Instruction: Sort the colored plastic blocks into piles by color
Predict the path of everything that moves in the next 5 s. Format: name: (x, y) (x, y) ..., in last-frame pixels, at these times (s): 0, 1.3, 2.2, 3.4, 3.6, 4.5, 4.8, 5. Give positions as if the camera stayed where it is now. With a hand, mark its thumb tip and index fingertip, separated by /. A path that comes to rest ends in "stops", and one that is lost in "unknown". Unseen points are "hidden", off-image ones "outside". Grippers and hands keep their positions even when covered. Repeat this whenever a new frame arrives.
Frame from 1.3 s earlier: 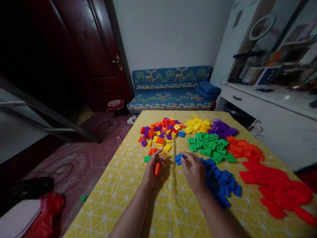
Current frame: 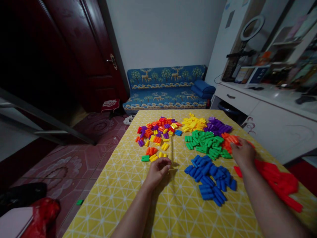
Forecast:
blue plastic block: (178, 133) (184, 161) (187, 162) stops
yellow plastic block: (162, 155) (162, 155) (165, 160) (181, 142) (187, 136) hidden hidden hidden
yellow plastic block: (154, 158) hidden (160, 166) (155, 154) (161, 158) (156, 154) stops
left hand: (172, 165)/(170, 163) (160, 159)/(160, 157) (161, 157)/(163, 160) (152, 151)/(157, 153) (156, 153)/(160, 154) (156, 156)/(155, 150) (155, 154)/(152, 148) (157, 155)/(153, 148)

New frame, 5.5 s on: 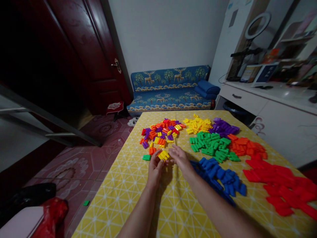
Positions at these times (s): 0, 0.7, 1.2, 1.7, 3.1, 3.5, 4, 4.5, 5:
yellow plastic block: (164, 156) (173, 158) (170, 165) stops
orange plastic block: (159, 152) (159, 152) (167, 156) (176, 161) (233, 142) (241, 141) hidden hidden hidden
orange plastic block: (152, 151) (152, 151) (153, 151) hidden (171, 166) (171, 164) (170, 161) (171, 162) (182, 170)
green plastic block: (147, 157) hidden hidden (144, 165) (149, 166) stops
left hand: (165, 159)/(161, 151) (160, 158)/(156, 149) (154, 154)/(154, 151) (164, 163)/(166, 157) (171, 161)/(173, 158) (173, 161)/(173, 157) (173, 161)/(173, 157) (171, 163)/(171, 154) (179, 169)/(175, 157)
right hand: (170, 151)/(172, 146) (171, 160)/(172, 158) (170, 161)/(168, 161) (173, 159)/(172, 158) (230, 144)/(233, 140) (242, 143)/(242, 137) (234, 145)/(231, 139) (221, 140)/(218, 133) (179, 174)/(174, 163)

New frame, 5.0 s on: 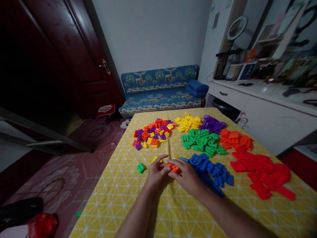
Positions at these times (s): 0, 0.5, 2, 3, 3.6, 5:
yellow plastic block: (155, 159) (155, 159) (155, 159) (165, 162) (166, 161) hidden
orange plastic block: (173, 168) (228, 134) hidden hidden hidden hidden
orange plastic block: (155, 142) (155, 142) (157, 148) (154, 152) (155, 148) (155, 148)
left hand: (171, 167)/(168, 156) (166, 162)/(168, 160) (156, 149)/(160, 145) (156, 159)/(146, 146) (158, 162)/(162, 158) (160, 159)/(156, 148)
right hand: (172, 172)/(166, 162) (224, 133)/(229, 128) (165, 167)/(162, 159) (166, 163)/(166, 159) (166, 163)/(166, 156) unknown

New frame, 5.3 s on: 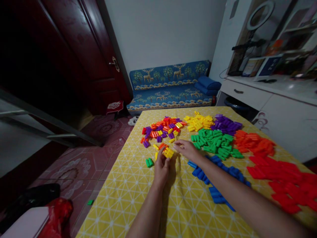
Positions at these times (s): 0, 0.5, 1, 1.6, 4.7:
yellow plastic block: (169, 153) (181, 138) hidden hidden hidden
left hand: (171, 156)/(166, 147) (171, 158)/(168, 149) (163, 159)/(164, 151) (163, 151)/(166, 146) (167, 156)/(169, 156)
right hand: (176, 145)/(175, 142) (181, 140)/(184, 139) (169, 162)/(168, 160) (171, 162)/(170, 158) unknown

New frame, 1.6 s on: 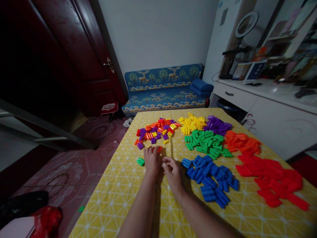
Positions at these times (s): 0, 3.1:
left hand: (157, 153)/(160, 148) (161, 158)/(163, 157)

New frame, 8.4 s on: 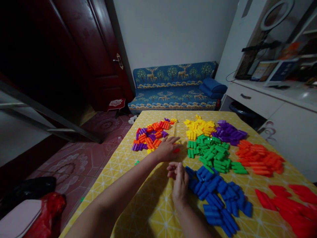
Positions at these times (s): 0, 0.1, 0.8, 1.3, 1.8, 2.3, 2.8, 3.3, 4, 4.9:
red plastic block: (176, 150) (175, 152) (162, 165) (162, 165) (162, 165) (162, 165) (158, 163) (159, 161) (154, 160) (154, 156)
yellow plastic block: (174, 151) (173, 151) (164, 157) (164, 157) (164, 157) (164, 157) (166, 161) (166, 160) (164, 163) hidden
left hand: (177, 155)/(181, 146) (179, 156)/(183, 150) (176, 128)/(178, 121) (174, 128)/(174, 124) (168, 146)/(168, 145) (155, 168)/(154, 157) (156, 169)/(160, 155) (157, 163)/(158, 157) (151, 160)/(151, 155) (152, 159)/(151, 152)
right hand: (181, 163)/(171, 165) (181, 163)/(171, 166) (180, 164)/(170, 167) (180, 162)/(169, 168) (179, 163)/(170, 165) (168, 164)/(171, 156) (162, 166)/(164, 156) (165, 162)/(166, 157) (165, 164)/(166, 158) (176, 138)/(180, 135)

